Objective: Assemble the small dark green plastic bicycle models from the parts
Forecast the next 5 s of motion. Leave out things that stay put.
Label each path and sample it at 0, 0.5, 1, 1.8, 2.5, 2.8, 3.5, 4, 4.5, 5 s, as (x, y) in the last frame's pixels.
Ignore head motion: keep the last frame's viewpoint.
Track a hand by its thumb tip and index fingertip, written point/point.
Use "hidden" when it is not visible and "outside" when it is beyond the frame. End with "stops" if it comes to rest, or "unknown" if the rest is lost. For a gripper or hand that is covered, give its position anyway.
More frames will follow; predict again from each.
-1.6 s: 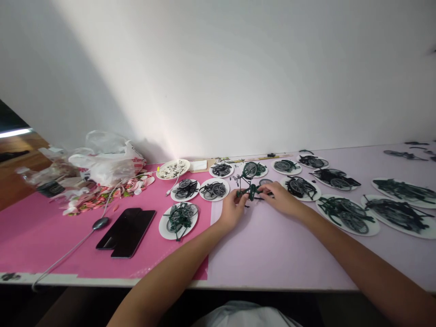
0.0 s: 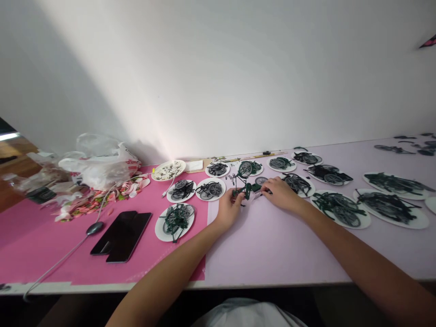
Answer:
dark green plastic bicycle model: (243, 185) (242, 186) (242, 185) (240, 182) (236, 180) (233, 180) (234, 181) stops
left hand: (243, 193)/(243, 191) (244, 192)/(244, 191) (243, 192)/(243, 191) (241, 191)/(241, 189) (239, 189)/(238, 187) (238, 187)/(234, 186) (239, 188)/(236, 187) (239, 188)/(238, 188) stops
right hand: (264, 192)/(262, 195) (260, 191)/(260, 192) (261, 190)/(260, 195) (260, 189)/(257, 193) (270, 191)/(256, 192) (263, 181)/(258, 183) (271, 174)/(269, 174) (258, 186)/(257, 185) (245, 201)/(242, 200) (244, 202)/(241, 201)

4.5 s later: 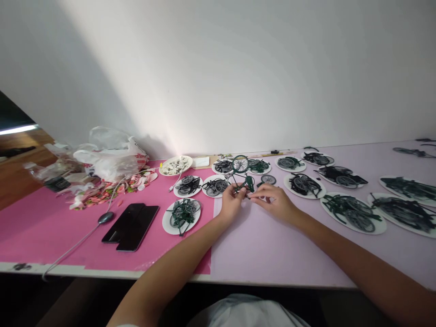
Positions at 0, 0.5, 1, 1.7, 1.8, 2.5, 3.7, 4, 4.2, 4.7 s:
left hand: (247, 187)/(244, 186) (250, 189)/(245, 187) (251, 190)/(245, 188) (251, 189)/(246, 188) (251, 189)/(246, 188) (249, 188)/(244, 187) (251, 188)/(247, 187) (255, 194)/(248, 187) stops
right hand: (252, 199)/(249, 198) (250, 200)/(247, 199) (250, 200)/(248, 201) (251, 200)/(250, 201) (251, 200)/(250, 201) (253, 194)/(253, 199) (252, 193)/(255, 195) (253, 193)/(256, 195) (254, 192)/(256, 194) (257, 186)/(260, 196)

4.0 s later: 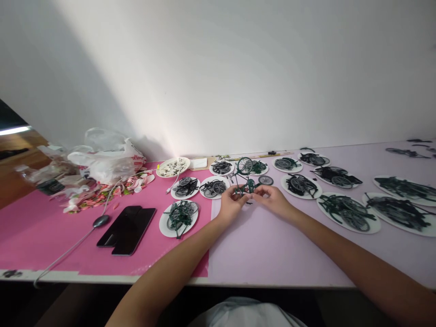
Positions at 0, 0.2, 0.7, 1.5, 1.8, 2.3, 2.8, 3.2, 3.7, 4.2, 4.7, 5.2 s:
right hand: (251, 194)/(254, 196) (252, 194)/(254, 196) (254, 187)/(258, 198) (262, 181)/(259, 187) (270, 177)/(268, 181) (249, 201)/(246, 199) (248, 201)/(249, 202) (247, 205)/(249, 206) (252, 203)/(251, 208) (256, 193)/(249, 194) (252, 193)/(252, 194) (252, 195)/(251, 195)

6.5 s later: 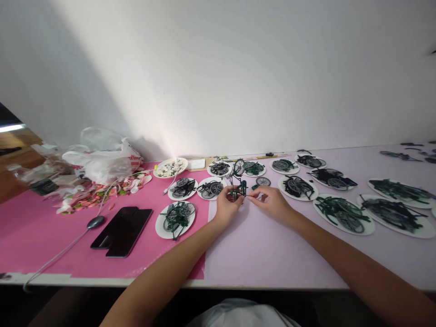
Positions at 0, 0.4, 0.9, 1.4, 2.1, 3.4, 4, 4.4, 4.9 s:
right hand: (249, 197)/(249, 198) (250, 198)/(249, 200) (250, 197)/(258, 208) (250, 198)/(260, 207) (250, 198)/(259, 207) (249, 198)/(257, 207) (250, 195)/(248, 196) stops

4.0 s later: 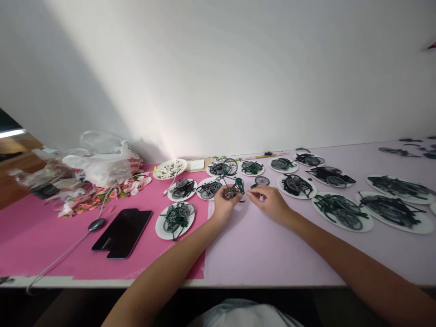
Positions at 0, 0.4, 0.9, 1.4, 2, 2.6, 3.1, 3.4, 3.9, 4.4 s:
right hand: (249, 194)/(247, 196) (249, 193)/(245, 194) (248, 193)/(245, 195) (248, 194)/(245, 195) (248, 194)/(246, 196) (249, 196)/(249, 202) (249, 195)/(252, 201) (247, 195)/(256, 205) (248, 195)/(258, 205) (249, 197)/(254, 202)

